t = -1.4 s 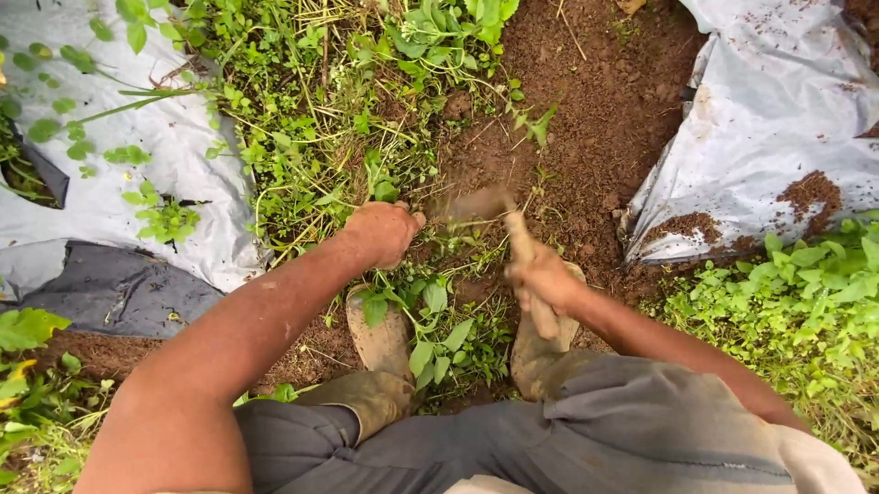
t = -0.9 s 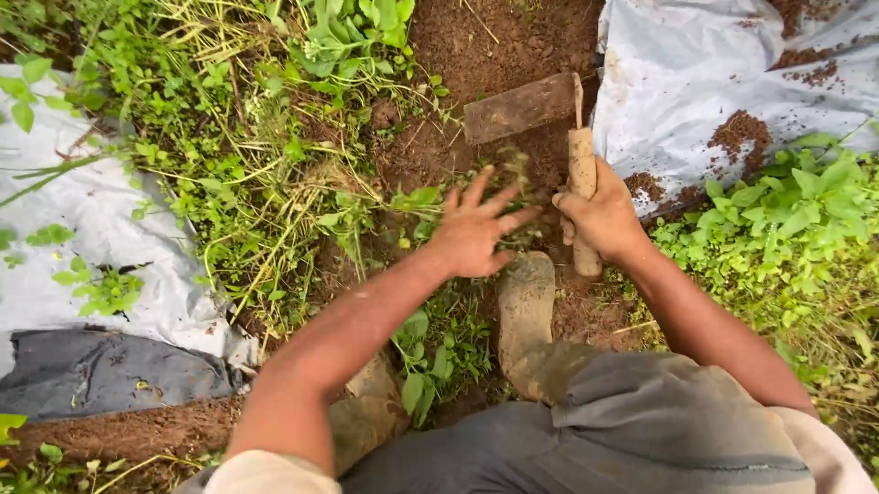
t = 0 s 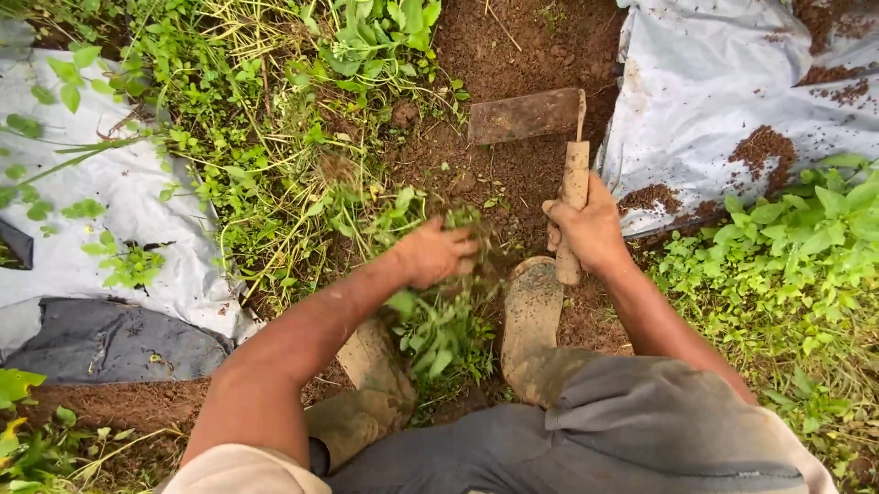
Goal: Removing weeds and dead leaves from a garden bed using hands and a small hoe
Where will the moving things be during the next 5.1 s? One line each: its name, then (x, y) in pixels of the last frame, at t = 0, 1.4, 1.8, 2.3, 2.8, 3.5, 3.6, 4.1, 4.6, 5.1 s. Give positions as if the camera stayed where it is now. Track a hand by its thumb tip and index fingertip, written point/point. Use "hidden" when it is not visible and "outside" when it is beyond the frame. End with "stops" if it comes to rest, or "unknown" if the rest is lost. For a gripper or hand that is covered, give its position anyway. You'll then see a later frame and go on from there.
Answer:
small hoe with wooden handle: (575, 154) (610, 133) (567, 132) (554, 171) (498, 45) (502, 146) (503, 156) (480, 82) (494, 83) (460, 147)
bunch of leafy green weeds: (442, 313) (431, 345) stops
left hand: (433, 271)/(466, 267) (448, 195)/(452, 193) (395, 208)/(391, 206) (347, 133)/(366, 103) (294, 168)/(297, 164) (385, 162)/(383, 136) (431, 175)/(447, 114) (360, 120)/(364, 112) (338, 163)/(351, 141) (365, 134)/(364, 131)
right hand: (554, 211)/(559, 192) (576, 192)/(586, 173) (543, 180)/(550, 164) (536, 217)/(545, 208) (474, 94)/(490, 88) (479, 192)/(490, 188) (480, 204)/(491, 199) (463, 131)/(476, 127) (479, 134)/(494, 131) (430, 181)/(449, 179)

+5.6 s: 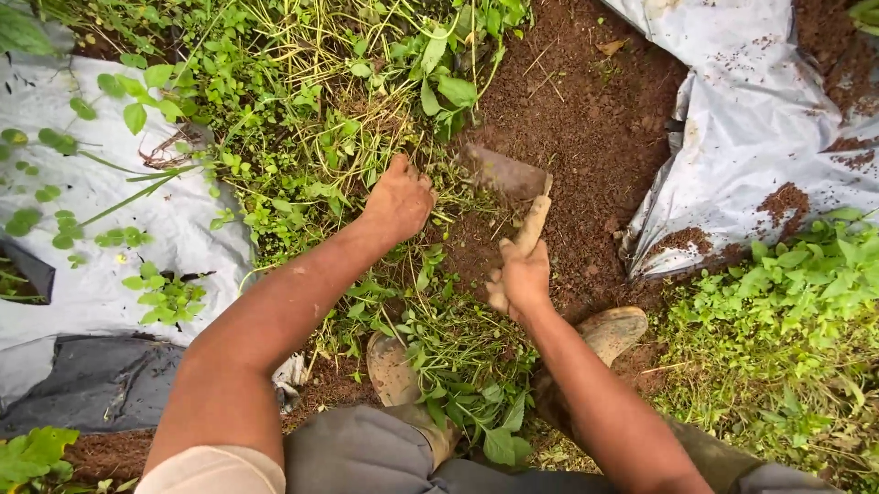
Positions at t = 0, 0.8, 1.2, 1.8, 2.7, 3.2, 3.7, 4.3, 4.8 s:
small hoe with wooden handle: (537, 210) (574, 165) (509, 206) (547, 211) (493, 212) (492, 272) (504, 268) (578, 231) (542, 278)
left hand: (416, 203)/(409, 204) (418, 207)/(410, 208) (392, 229)/(387, 230) (369, 261)/(366, 264) (340, 253)/(332, 267) (330, 266)/(318, 286) (344, 278)/(333, 290) (375, 291)/(380, 287) (382, 283)/(380, 283)
right hand: (500, 246)/(509, 242) (524, 203)/(541, 196) (494, 250)/(503, 238) (514, 259)/(522, 246) (482, 252)/(490, 237) (506, 321)/(506, 300) (510, 323)/(512, 301) (548, 285)/(555, 269) (536, 330)/(542, 315)

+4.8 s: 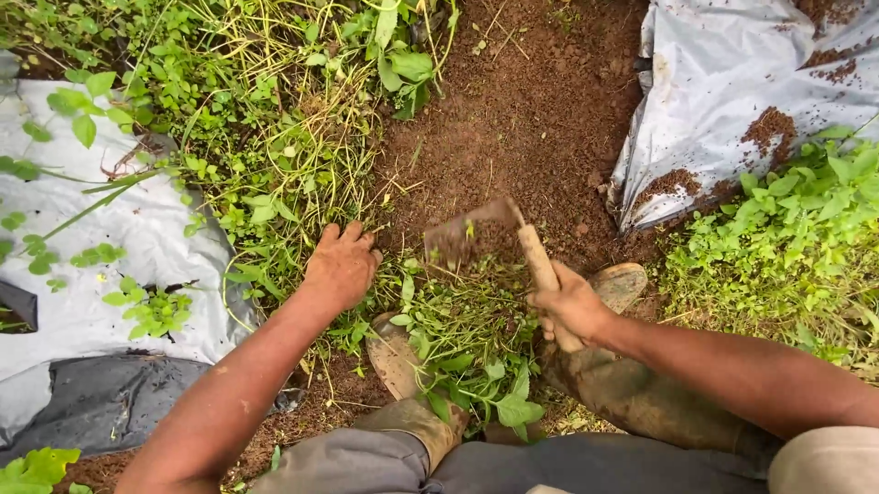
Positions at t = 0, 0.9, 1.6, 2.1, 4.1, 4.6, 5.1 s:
small hoe with wooden handle: (527, 240) (490, 225) (516, 258) (545, 151) (325, 7) (267, 10) outside
bunch of leafy green weeds: (474, 343) (474, 343) (491, 351) (492, 351) (480, 322) stops
left hand: (366, 269)/(366, 269) (385, 295)/(383, 295) (486, 291)/(482, 291) (452, 337)/(463, 297) unknown
right hand: (529, 293)/(533, 278) (507, 280)/(504, 263) (575, 318)/(554, 293) (554, 230)/(557, 205) (379, 94)/(359, 51) (340, 83)/(317, 59) (392, 42)/(366, 1)

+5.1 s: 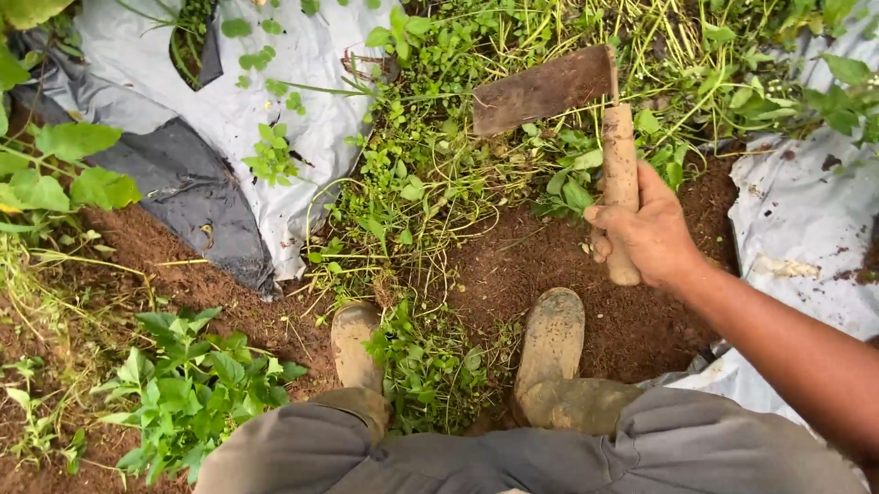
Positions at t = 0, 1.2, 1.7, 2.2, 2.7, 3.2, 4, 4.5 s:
small hoe with wooden handle: (615, 126) (528, 277) (617, 206) (620, 203) (582, 209) (580, 220) (625, 183) (517, 273)
bunch of long-stemmed weeds: (529, 144) (502, 218) (487, 281) (459, 232) (312, 373) (326, 359) stops
left hand: (254, 473)/(262, 483) (399, 294)/(394, 297) (415, 315)/(454, 326) (446, 289)/(433, 294) (277, 387)/(274, 384) (434, 311)/(434, 267) (422, 288)/(447, 258) (374, 240)/(372, 238)
right hand: (591, 213)/(603, 178) (525, 335)/(525, 318) (576, 256)/(586, 240) (581, 252)/(593, 236) (552, 260)/(560, 247) (562, 234)/(568, 233) (617, 227)/(623, 205) (488, 286)/(500, 283)

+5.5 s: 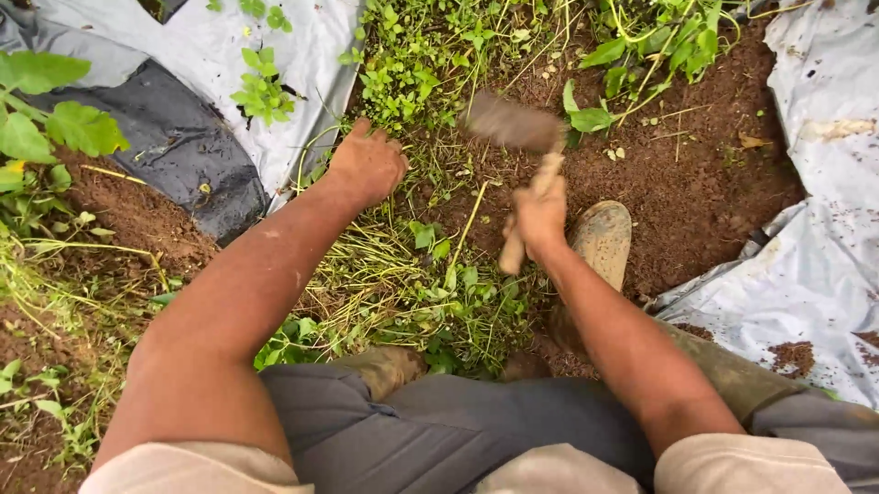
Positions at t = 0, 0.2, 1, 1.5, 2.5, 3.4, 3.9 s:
small hoe with wooden handle: (548, 165) (571, 150) (555, 154) (503, 172) (488, 164) (466, 184) (487, 151)
left hand: (383, 172)/(385, 172) (381, 181)/(381, 179) (373, 186)/(382, 182) (370, 190)/(366, 194) (368, 218)/(355, 220) (335, 277)/(332, 286) (334, 226)/(318, 230)
right hand: (518, 194)/(532, 180) (540, 176)/(555, 163) (515, 182)/(534, 168) (486, 208)/(494, 193) (468, 204)/(479, 190) (453, 222)/(463, 204) (472, 191)/(479, 174)

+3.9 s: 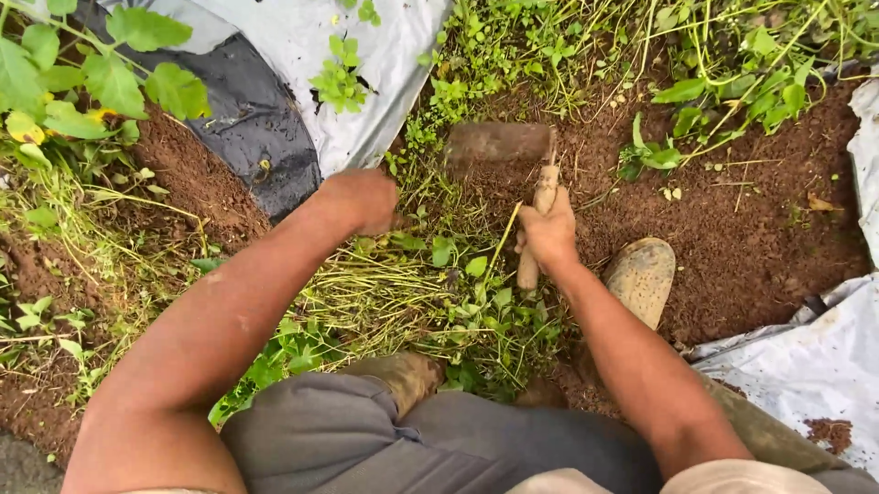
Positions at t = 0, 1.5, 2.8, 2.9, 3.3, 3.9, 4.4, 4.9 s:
small hoe with wooden handle: (547, 176) (571, 153) (529, 171) (574, 157) (571, 148) (496, 191) (483, 214) (508, 189)
left hand: (383, 226)/(367, 227) (411, 145)/(404, 147) (406, 224)/(402, 232) (403, 225)/(397, 225) (402, 248)/(396, 249) (378, 270)/(381, 271) (357, 283)/(365, 284) (357, 267)/(361, 268)
right hand: (524, 213)/(534, 197) (522, 167)/(543, 152) (508, 203)/(518, 188) (534, 182)/(548, 172) (542, 187)/(554, 170) (482, 229)/(487, 211) (493, 249)/(489, 228) (503, 229)/(507, 211)

